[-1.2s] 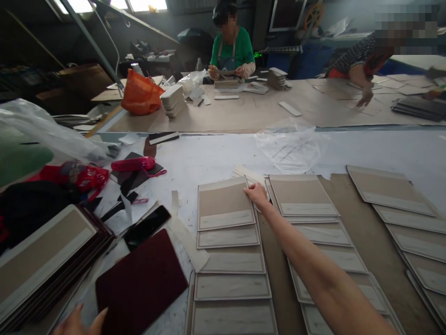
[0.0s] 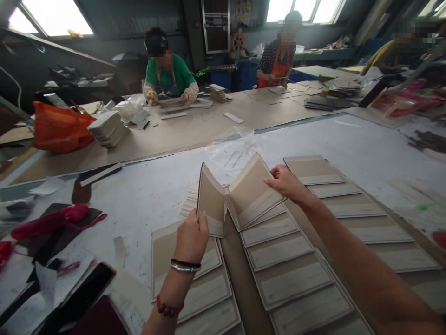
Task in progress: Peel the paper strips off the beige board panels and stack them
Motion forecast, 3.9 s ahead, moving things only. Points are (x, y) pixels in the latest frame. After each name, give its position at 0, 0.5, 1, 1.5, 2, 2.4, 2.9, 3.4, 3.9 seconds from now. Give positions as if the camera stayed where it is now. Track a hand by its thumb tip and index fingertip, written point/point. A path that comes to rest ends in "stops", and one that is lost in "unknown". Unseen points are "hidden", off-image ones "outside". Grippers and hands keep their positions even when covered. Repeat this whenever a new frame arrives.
beige and maroon board panel: (254, 191) (220, 205) (207, 211) (200, 218) (188, 215) (178, 212) (192, 200) hidden hidden
beige and maroon board panel: (268, 214) (268, 214) (248, 202) (246, 204) (214, 217) (216, 224) (219, 222) hidden hidden
beige and maroon board panel: (270, 229) (270, 229) (270, 229) (270, 229) (270, 229) (261, 215) (249, 217) (226, 219) (216, 224)
beige and maroon board panel: (280, 250) (280, 250) (280, 250) (280, 250) (280, 250) (280, 250) (280, 250) (271, 234) (268, 237)
left hand: (204, 212)/(206, 214) (223, 214)/(220, 214) (203, 219)/(205, 219) (192, 229)/(194, 222) unknown
right hand: (263, 182)/(268, 178) (232, 201)/(231, 202) (267, 201)/(273, 198) (263, 194)/(266, 197) (249, 197)/(249, 202) (274, 201)/(279, 201) (235, 192)/(241, 189) (284, 215)/(289, 215) (279, 210)/(283, 210)

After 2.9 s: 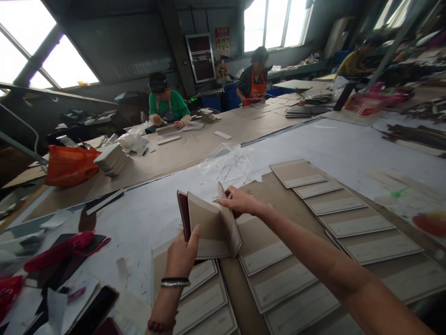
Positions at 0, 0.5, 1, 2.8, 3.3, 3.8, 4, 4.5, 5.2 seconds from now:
beige and maroon board panel: (229, 220) (213, 224) (203, 231) hidden hidden hidden hidden hidden hidden
beige and maroon board panel: (281, 282) (281, 282) (281, 282) (251, 209) hidden hidden hidden hidden hidden
beige and maroon board panel: (300, 313) (300, 313) (300, 313) (300, 313) (300, 313) (300, 313) (285, 286) (296, 273) (224, 240)
left hand: (197, 226)/(197, 233) (204, 228)/(202, 229) (192, 236)/(192, 236) unknown
right hand: (219, 200)/(226, 197) (273, 218)/(278, 217) (269, 214)/(273, 214) (258, 208)/(257, 191) unknown

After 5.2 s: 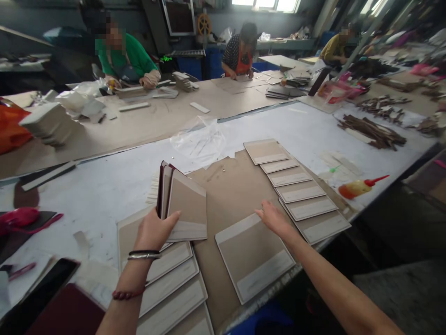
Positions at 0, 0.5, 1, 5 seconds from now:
beige and maroon board panel: (254, 256) (264, 238) (197, 197) outside
left hand: (178, 211)/(169, 209) (186, 208)/(176, 207) (204, 211)/(192, 209) outside
right hand: (255, 213)/(258, 209) (260, 212)/(258, 213) (186, 184)/(194, 197) unknown

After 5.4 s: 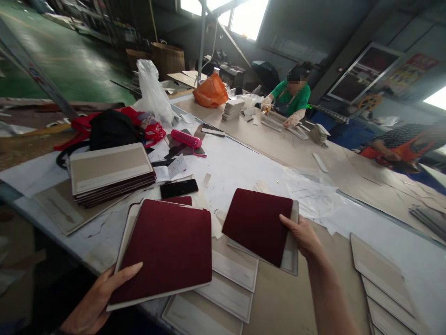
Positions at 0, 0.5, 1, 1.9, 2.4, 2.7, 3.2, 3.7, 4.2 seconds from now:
beige and maroon board panel: (166, 250) (205, 254) hidden hidden hidden hidden hidden hidden hidden
beige and maroon board panels: (259, 227) (311, 262) (299, 276) (313, 288) (315, 272) (310, 254) (310, 248) stops
beige and maroon board panel: (233, 261) (233, 261) (233, 261) (233, 261) (233, 261) (233, 261) (233, 261) (245, 255) (300, 294)
beige and maroon board panel: (229, 296) (229, 296) (229, 296) (229, 296) (229, 296) (229, 296) (229, 296) (229, 296) (224, 270)
left hand: (144, 265)/(146, 250) (188, 265)/(186, 256) (282, 269)/(274, 260) (283, 265)/(280, 249) (300, 267)/(287, 246) (302, 245)/(293, 241) (200, 250)/(194, 243) (203, 246)/(202, 244) (197, 254)/(196, 245)
right hand: (279, 216)/(279, 214) (305, 241)/(305, 238) (330, 272)/(316, 263) (342, 316)/(343, 293) (342, 291)/(338, 278) (334, 261)/(333, 265) (263, 266)/(259, 266) (256, 256)/(251, 260) (314, 304)/(321, 321)

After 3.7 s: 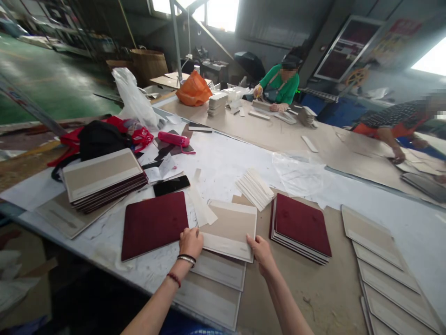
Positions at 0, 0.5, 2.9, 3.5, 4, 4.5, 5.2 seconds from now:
beige and maroon board panel: (229, 230) (279, 250) hidden hidden hidden hidden hidden
beige and maroon board panel: (220, 270) (219, 251) hidden hidden hidden hidden hidden
beige and maroon board panel: (208, 300) (208, 300) (277, 292) (357, 290) (372, 239) (387, 234) hidden
beige and maroon board panel: (371, 236) (371, 236) (371, 236) (371, 236) (372, 235) (416, 236) (357, 230)
beige and maroon board panel: (385, 267) (385, 267) (385, 267) (385, 267) (385, 267) (385, 267) (354, 248)
left hand: (199, 233)/(199, 232) (194, 241)/(193, 234) (283, 290)/(277, 281) (381, 301)/(359, 282) (376, 234)/(373, 229) (391, 220)/(384, 222) (369, 227)/(368, 225)
right hand: (247, 234)/(244, 240) (292, 262)/(300, 275) outside (418, 294)/(405, 296) (387, 251)/(390, 253) (429, 242)/(432, 240) (390, 250)/(390, 253)

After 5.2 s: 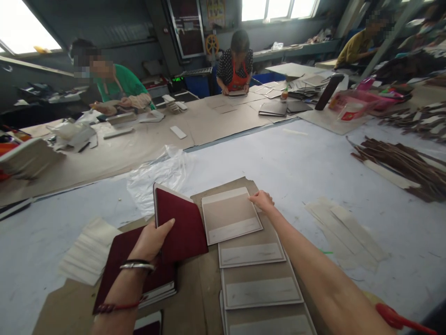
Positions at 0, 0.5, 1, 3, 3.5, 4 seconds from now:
beige and maroon board panel: (180, 226) (175, 235) (167, 243) (163, 220) hidden hidden
beige and maroon board panel: (231, 215) (233, 213) (223, 200) (180, 222) hidden hidden
beige and maroon board panel: (251, 249) (251, 249) (251, 249) (197, 241) (184, 243) (171, 256)
beige and maroon board panel: (261, 284) (261, 284) (261, 284) (261, 284) (253, 266) (248, 262)
left hand: (175, 221)/(176, 219) (165, 233)/(166, 230) (154, 237)/(160, 235) (181, 243)/(180, 247) (182, 247)/(182, 245) (155, 264)/(158, 254)
right hand: (249, 197)/(254, 197) (241, 197)/(251, 194) (235, 179)/(235, 183) (184, 208)/(186, 205) (248, 227)/(253, 230) (266, 236)/(273, 233)

